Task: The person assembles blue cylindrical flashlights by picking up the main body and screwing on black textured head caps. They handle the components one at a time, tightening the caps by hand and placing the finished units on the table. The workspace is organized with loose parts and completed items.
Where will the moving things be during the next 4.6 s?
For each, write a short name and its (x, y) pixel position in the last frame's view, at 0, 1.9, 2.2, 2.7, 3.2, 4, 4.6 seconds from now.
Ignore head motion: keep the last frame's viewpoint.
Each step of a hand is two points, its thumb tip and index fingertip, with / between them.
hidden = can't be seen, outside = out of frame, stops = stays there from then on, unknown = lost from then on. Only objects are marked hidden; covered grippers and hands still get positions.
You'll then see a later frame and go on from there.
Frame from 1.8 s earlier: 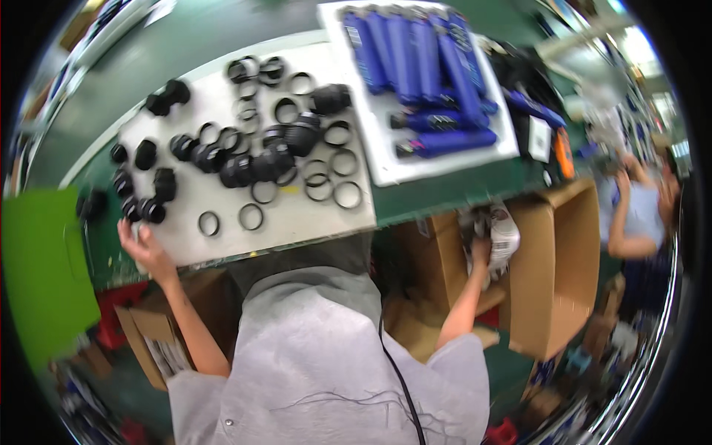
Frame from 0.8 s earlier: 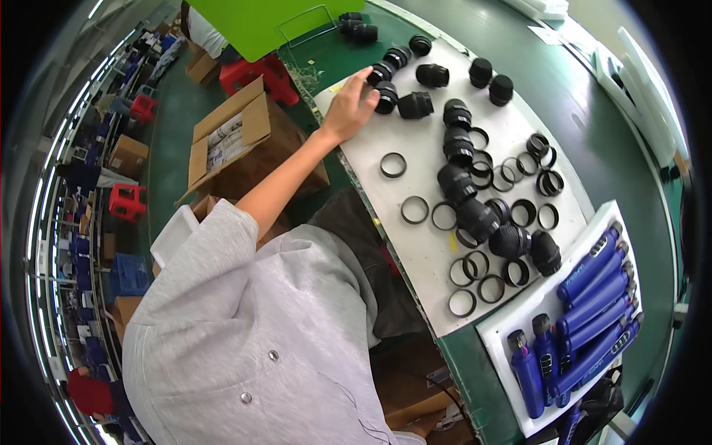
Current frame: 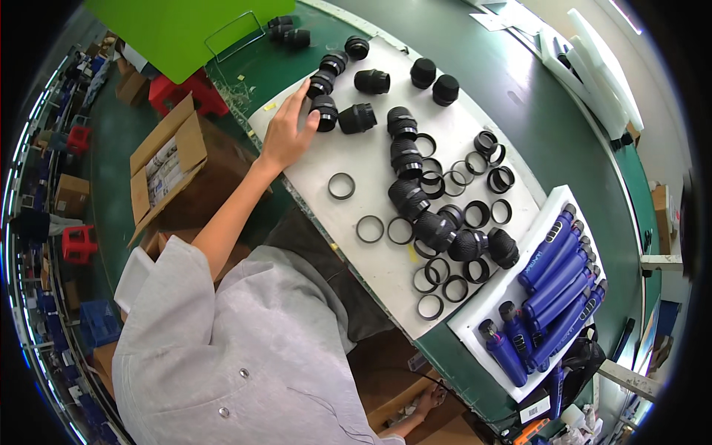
blue cylindrical body: (563, 298) (563, 298) (563, 298) (563, 298) (563, 298) (564, 271) (426, 127)
left hand: (316, 113)/(307, 81) (335, 119)/(317, 84) (331, 117)/(316, 85) (324, 115)/(317, 90) (292, 113)/(292, 89) (319, 101)/(331, 71) (459, 117)/(454, 132)
right hand: (435, 386)/(440, 387) (380, 409)/(352, 395) outside outside/(347, 444) (470, 314)/(473, 316) (544, 275)/(544, 300) (458, 176)/(479, 178)

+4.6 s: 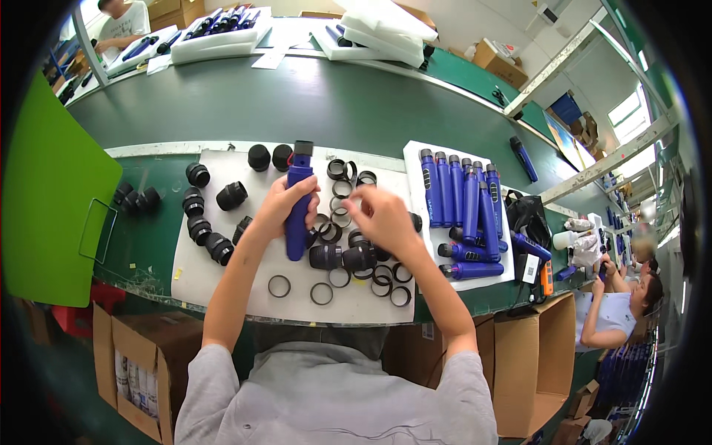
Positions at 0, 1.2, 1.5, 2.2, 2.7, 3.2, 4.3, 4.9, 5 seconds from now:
blue cylindrical body: (298, 204) (349, 148) (354, 147) (351, 142) (336, 127) (347, 140) (358, 155) (346, 159) (346, 158)
black plastic ring: hidden (387, 132) (367, 140) (362, 137) (343, 123) (362, 134) (366, 152) stops
black mesh head cap: (415, 222) (415, 222) (415, 222) (415, 222) (415, 222) (401, 221) (451, 112) (390, 127) (391, 126)
left hand: (312, 177)/(314, 187) (379, 159)/(363, 146) (382, 169)/(360, 124) (386, 168)/(359, 116) (362, 132)/(349, 113) (378, 160)/(366, 118) (380, 179)/(368, 144) (381, 177)/(368, 134) (381, 174)/(366, 134)
right hand: (340, 211)/(353, 199) (391, 154)/(386, 114) (373, 149)/(377, 118) (372, 135)/(377, 111) (386, 125)/(380, 92) (398, 234)/(396, 214) (457, 130)/(454, 86) (398, 151)/(391, 108) (400, 149)/(393, 106)

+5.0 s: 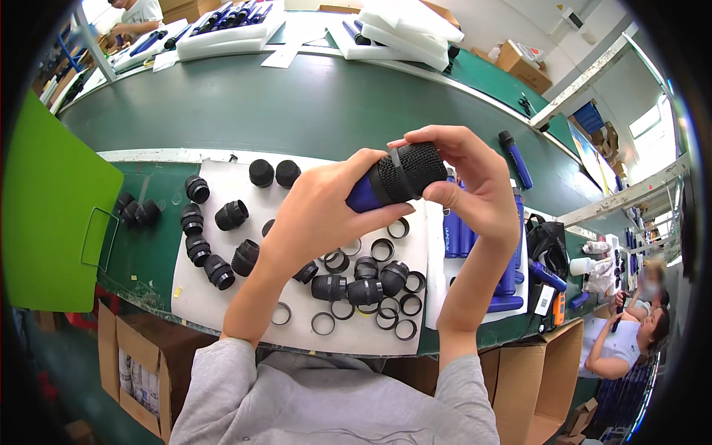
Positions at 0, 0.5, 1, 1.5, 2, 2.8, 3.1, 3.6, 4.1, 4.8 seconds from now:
blue cylindrical body: (354, 200) (336, 200) (332, 197) (336, 204) (337, 200) (335, 201) (338, 201) (345, 195) (334, 242) (338, 241)
black plastic ring: (379, 186) (382, 179) (373, 173) (385, 184) (382, 174) (382, 176) (385, 176) (382, 170) (381, 213) (383, 202)
black mesh head cap: (412, 170) (409, 164) (397, 158) (407, 172) (407, 158) (402, 166) (403, 166) (400, 158) (409, 196) (407, 185)
left hand: (397, 212)/(382, 163) (397, 203)/(378, 156) (387, 195)/(365, 148) (397, 203)/(378, 163) (398, 197)/(375, 164) (397, 205)/(380, 166) (399, 200)/(376, 165) (401, 193)/(376, 162) (384, 258)/(389, 242) (400, 232)/(395, 231)
right hand: (421, 194)/(416, 135) (415, 187)/(413, 131) (394, 160)/(408, 139) (404, 139)/(427, 164) (396, 154)/(408, 154) (407, 138)/(406, 154) (405, 133)/(407, 152) (401, 127)/(404, 152) (414, 176)/(399, 167) (409, 160)/(397, 161)

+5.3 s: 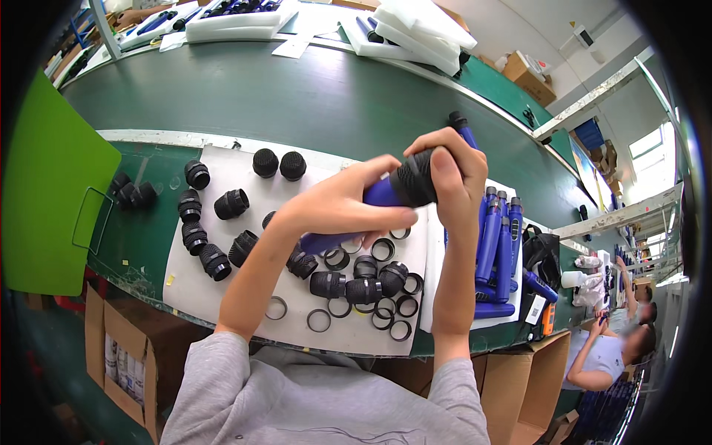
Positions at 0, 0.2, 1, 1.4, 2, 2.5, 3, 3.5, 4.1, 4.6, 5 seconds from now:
blue cylindrical body: (354, 214) (346, 231) (351, 228) (348, 213) (360, 204) (352, 191) (348, 193) (336, 161) (352, 121) (452, 122) (402, 108)
black plastic ring: (400, 187) (395, 202) (396, 194) (394, 185) (396, 178) (379, 171) (371, 145) (325, 100) (332, 79) (361, 73) (382, 69)
black mesh head cap: (425, 177) (423, 188) (419, 180) (417, 172) (418, 167) (404, 160) (388, 120) (323, 71) (327, 67) (448, 101) (371, 49)
left hand: (412, 222)/(403, 202) (410, 238)/(401, 227) (400, 227)/(394, 211) (402, 219)/(392, 208) (408, 212)/(398, 196) (402, 198)/(386, 188) (376, 150)/(388, 156) (314, 97)/(353, 100) (309, 95)/(317, 96) (292, 102)/(313, 96) (326, 114)/(327, 102)
right hand: (426, 151)/(415, 155) (422, 158)/(410, 159) (417, 148)/(407, 157) (419, 145)/(406, 151) (416, 140)/(409, 149) (404, 132)/(399, 141) (413, 122)/(404, 121) (327, 198)/(332, 192) (351, 149)/(369, 148) (442, 124)/(457, 130) (390, 134)/(425, 120)

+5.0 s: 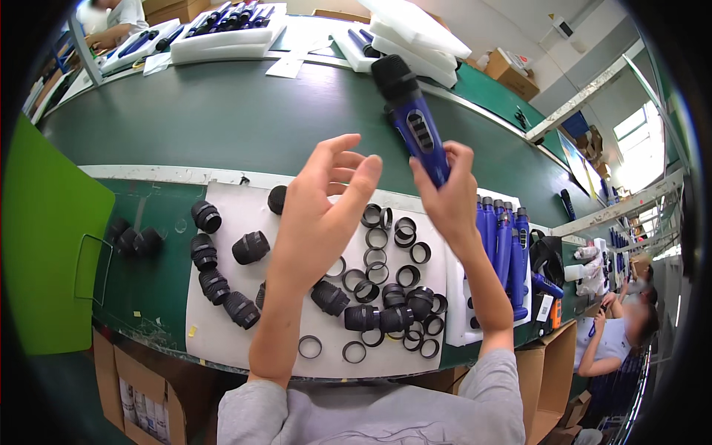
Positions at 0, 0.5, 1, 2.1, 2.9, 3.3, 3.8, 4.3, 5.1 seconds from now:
blue cylindrical body: (422, 136) (448, 248) (447, 248) (447, 163) stops
black plastic ring: (403, 96) (435, 200) (426, 188) hidden hidden hidden hidden hidden hidden
black mesh head cap: (393, 76) (417, 144) (412, 144) (448, 134) stops
blue cylindrical body: (476, 238) (476, 238) (476, 238) (476, 238) (473, 250) (506, 258) (432, 265) (415, 257) (433, 236)
black plastic ring: (386, 218) (386, 218) (386, 218) (386, 218) (386, 218) (386, 218) (386, 218) (422, 183) (385, 182)
left hand: (372, 160)/(362, 141) (453, 238)/(428, 195) (435, 223)/(406, 209) (368, 176)/(366, 153) (437, 214)/(430, 196) (442, 222)/(435, 207) (421, 184)/(403, 173) (415, 202)/(393, 189) (415, 199)/(379, 162)
right hand: (414, 164)/(447, 148) (417, 277)/(458, 240) (439, 287)/(431, 252) (448, 169)/(462, 165) (453, 209)/(470, 208) (492, 205)/(500, 199) (394, 204)/(394, 183) (416, 184)/(416, 166) (415, 180)/(410, 161)

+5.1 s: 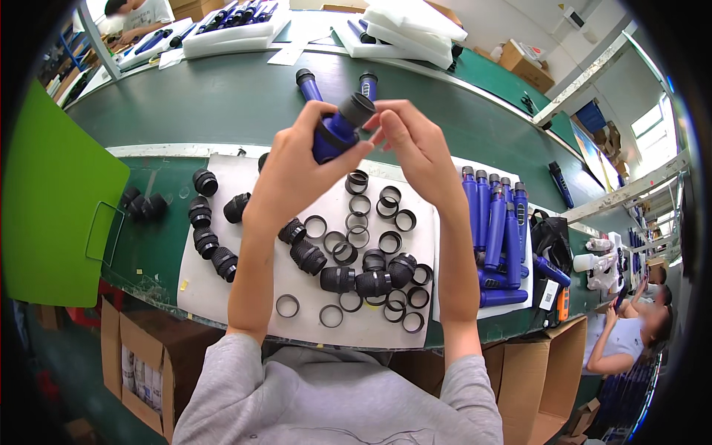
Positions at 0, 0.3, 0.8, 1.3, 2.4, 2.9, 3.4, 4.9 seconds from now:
blue cylindrical body: (328, 145) (256, 138) (289, 132) (155, 304) (181, 293) (254, 170) (295, 170) (308, 168)
black plastic ring: (336, 133) (260, 116) (305, 122) (351, 128) hidden (367, 150) (357, 158) (355, 159)
black mesh head cap: (291, 231) (291, 231) (315, 182) (416, 96) (396, 125) (379, 128) (373, 138) (376, 140)
left hand: (367, 148)/(334, 119) (298, 117)/(272, 112) (346, 137)/(314, 124) (374, 157)/(343, 140) (404, 155)/(374, 137) (381, 176)/(352, 145) stops
right hand: (367, 131)/(368, 118) (304, 204)/(309, 185) (303, 190)/(313, 169) (449, 87)/(439, 72) (416, 109)/(411, 81) (390, 130)/(400, 98) (375, 138)/(391, 116) (396, 141)/(396, 104)

